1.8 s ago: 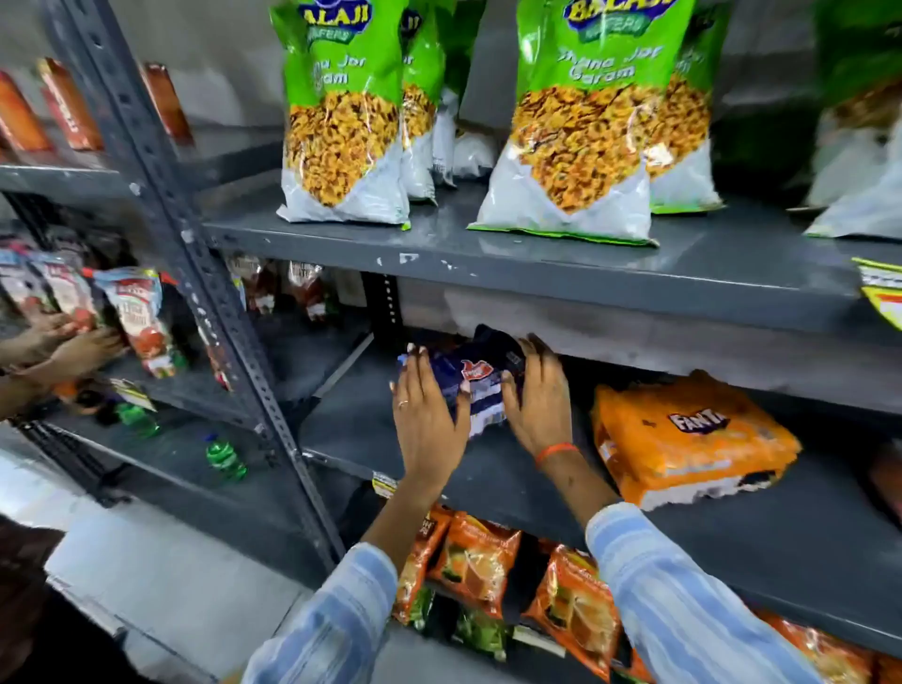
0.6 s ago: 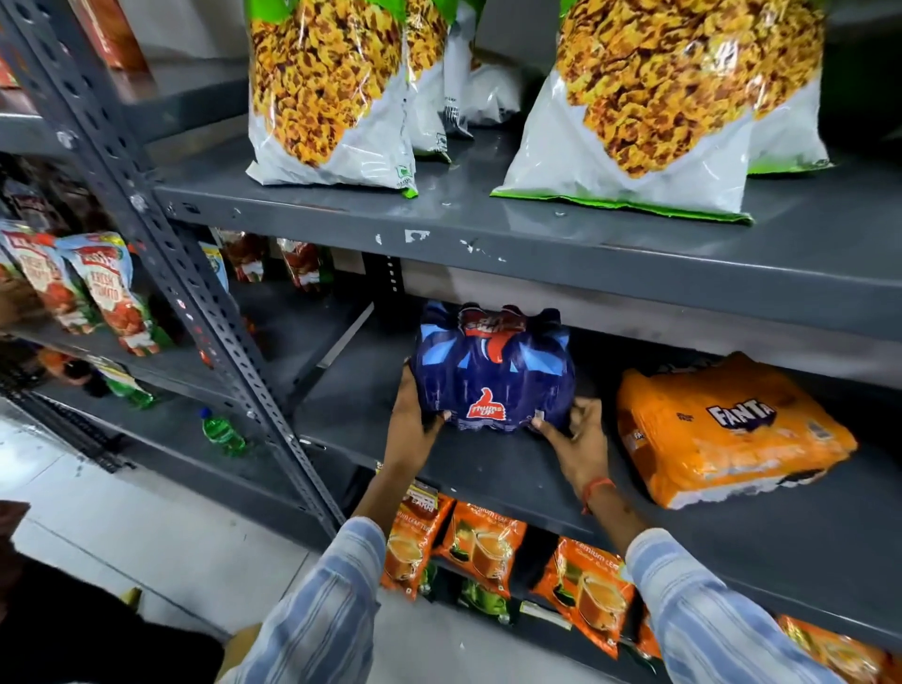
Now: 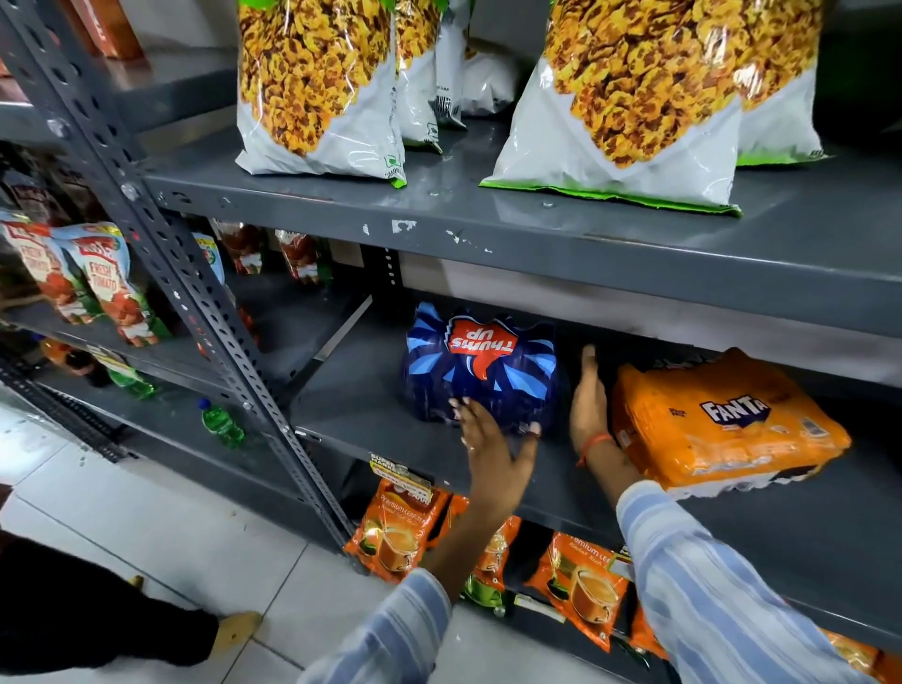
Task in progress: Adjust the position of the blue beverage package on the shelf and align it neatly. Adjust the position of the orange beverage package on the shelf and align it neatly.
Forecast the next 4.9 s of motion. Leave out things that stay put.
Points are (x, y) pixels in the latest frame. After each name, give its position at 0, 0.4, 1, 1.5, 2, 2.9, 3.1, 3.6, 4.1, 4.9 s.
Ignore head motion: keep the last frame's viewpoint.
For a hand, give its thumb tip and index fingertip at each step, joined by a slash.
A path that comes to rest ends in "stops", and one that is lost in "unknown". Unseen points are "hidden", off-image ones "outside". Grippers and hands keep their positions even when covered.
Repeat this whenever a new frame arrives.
blue Thums Up bottle pack: (482, 369) (493, 360) (488, 350) (479, 373) (465, 397) (461, 402) (442, 399) stops
orange Fanta bottle pack: (729, 423) (729, 423) (729, 423) (729, 423) (729, 423) (729, 423) (729, 423) (707, 426) (729, 424) (724, 436)
left hand: (540, 427)/(469, 395) (559, 419)/(474, 385) (525, 391)/(422, 395) (445, 399)/(421, 357) (406, 406)/(401, 386) (421, 404)/(373, 368) (481, 402)/(412, 347) (696, 436)/(653, 437) (699, 475)/(635, 406) (888, 551)/(689, 450)
right hand: (581, 381)/(575, 379) (593, 390)/(564, 413) (574, 400)/(520, 424) (569, 375)/(551, 375) (550, 377)/(515, 378) (552, 396)/(532, 391) (577, 375)/(580, 354) (767, 406)/(794, 408) (797, 468)/(809, 454) (900, 467)/(798, 474)

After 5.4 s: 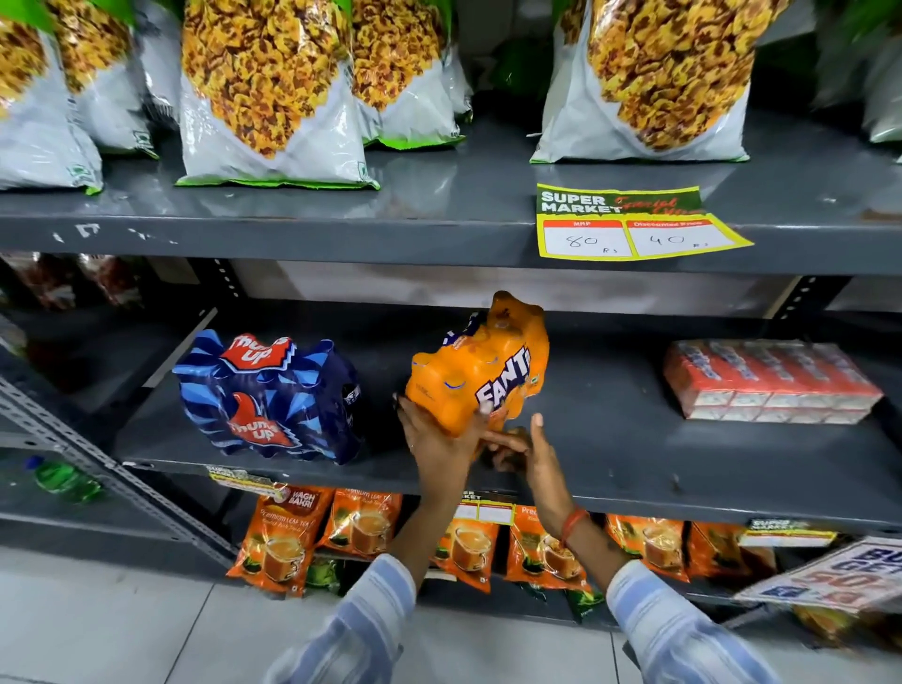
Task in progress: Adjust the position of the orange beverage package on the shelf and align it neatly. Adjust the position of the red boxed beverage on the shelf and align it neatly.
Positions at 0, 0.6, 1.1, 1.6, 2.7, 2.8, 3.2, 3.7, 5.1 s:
orange Fanta bottle pack: (479, 369) (466, 403) (454, 409) stops
red juice carton multipack: (772, 381) (772, 381) (772, 381) (772, 381) (685, 383) (681, 381) (659, 399) (662, 416) (597, 437)
left hand: (492, 405)/(406, 392) (432, 422)/(385, 384) (401, 425)/(375, 395) (438, 406)/(361, 377) (716, 393)/(699, 382) (714, 396)/(689, 378) (685, 424)/(634, 390) (874, 490)/(716, 428) (569, 467)/(547, 452)
right hand: (536, 419)/(482, 441) (551, 369)/(519, 402) (538, 386)/(517, 392) (558, 384)/(561, 373) (818, 380)/(830, 379) (820, 391)/(833, 386) (846, 407)/(836, 421) (847, 462)/(803, 474) (747, 426)/(730, 429)

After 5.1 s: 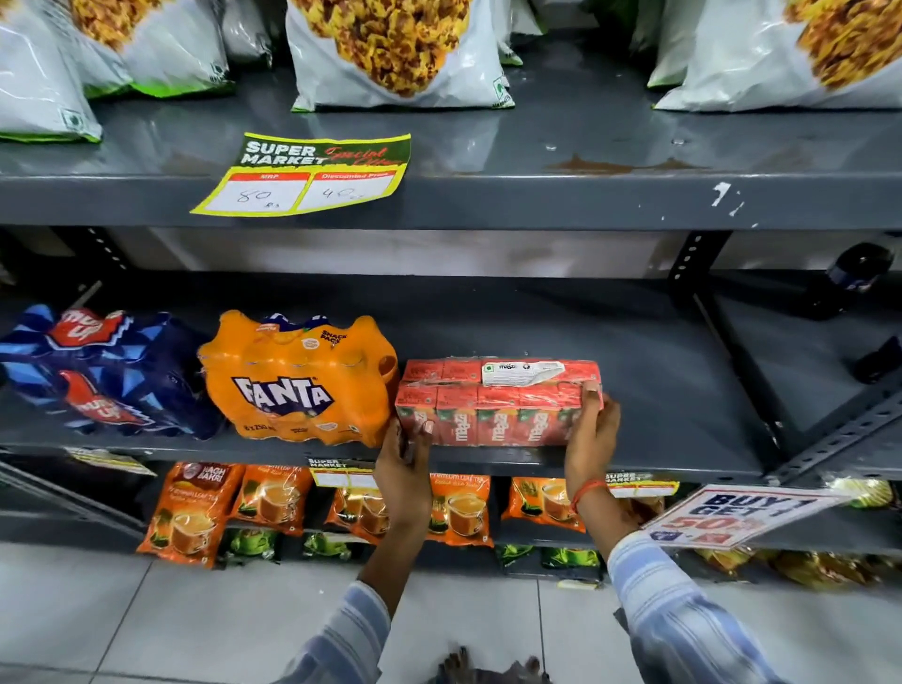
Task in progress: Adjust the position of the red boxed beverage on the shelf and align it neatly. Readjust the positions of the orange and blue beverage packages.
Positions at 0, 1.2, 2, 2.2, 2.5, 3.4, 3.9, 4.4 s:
blue Thums Up bottle pack: (107, 375) (107, 375) (107, 375) (107, 375) (107, 375) (107, 375) (162, 365) (181, 370)
orange Fanta bottle pack: (299, 378) (299, 378) (299, 378) (302, 377) (305, 379) (352, 383) stops
red juice carton multipack: (498, 402) (551, 409) (592, 406) stops
left hand: (422, 432)/(407, 419) (479, 438)/(466, 424) (308, 373)/(233, 338) (255, 385)/(211, 362) (255, 393)/(235, 385) (216, 373)/(166, 338) (66, 378)/(24, 358) (72, 383)/(46, 364)
right hand: (591, 387)/(583, 391) (657, 405)/(641, 407) (419, 366)/(437, 339) (377, 376)/(387, 363) (364, 387)/(380, 374) (310, 385)/(335, 355) (132, 378)/(177, 349) (167, 379)/(205, 356)

